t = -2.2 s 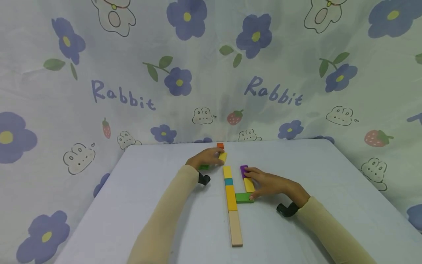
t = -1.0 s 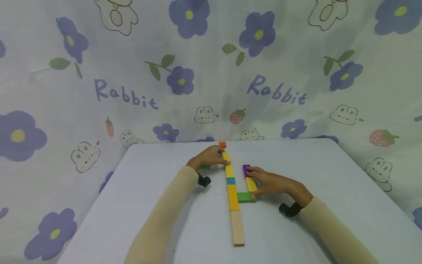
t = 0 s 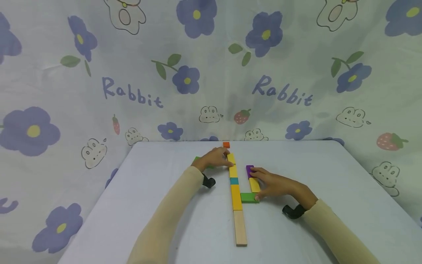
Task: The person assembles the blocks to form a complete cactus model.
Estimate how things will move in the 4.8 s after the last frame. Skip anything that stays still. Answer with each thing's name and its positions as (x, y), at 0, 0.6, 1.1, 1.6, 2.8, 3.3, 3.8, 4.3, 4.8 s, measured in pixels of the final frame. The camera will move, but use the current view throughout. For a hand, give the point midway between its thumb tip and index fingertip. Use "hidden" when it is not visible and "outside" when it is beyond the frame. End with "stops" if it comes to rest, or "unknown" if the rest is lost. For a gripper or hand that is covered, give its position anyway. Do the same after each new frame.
left hand: (228, 161) (228, 161) (228, 160) (229, 159) (229, 159) (218, 151) (207, 156) (202, 161) (203, 163)

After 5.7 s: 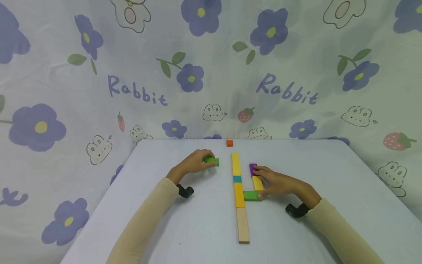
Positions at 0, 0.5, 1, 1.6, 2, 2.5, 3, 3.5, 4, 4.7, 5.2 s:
green rectangular block: (209, 160) (211, 168) (213, 173) (220, 179) (223, 181) stops
left hand: (212, 163) (211, 173) (212, 176) (219, 181) (222, 184) (224, 185) (225, 186) (225, 186) (226, 184) (216, 171) (200, 162)

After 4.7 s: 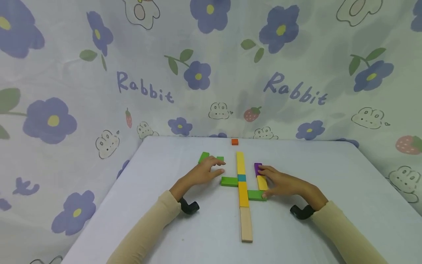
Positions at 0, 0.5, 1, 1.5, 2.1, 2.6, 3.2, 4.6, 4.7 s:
green rectangular block: (204, 157) (204, 158) (205, 159) (204, 159) (204, 159) (205, 159) (210, 159) (221, 167) (222, 167)
left hand: (221, 169) (205, 160) (199, 158) (199, 158) (200, 160) (201, 160) (207, 160) (219, 168) (219, 168)

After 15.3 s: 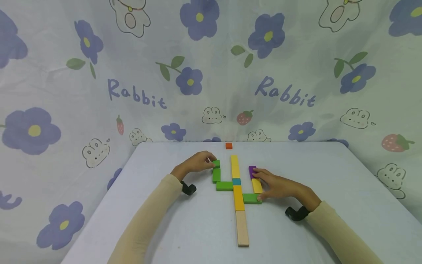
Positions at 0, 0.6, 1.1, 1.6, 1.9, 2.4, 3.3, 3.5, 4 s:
left hand: (212, 165) (212, 166) (212, 167) (213, 168) (214, 168) (214, 167) (214, 167) (215, 163) (222, 150)

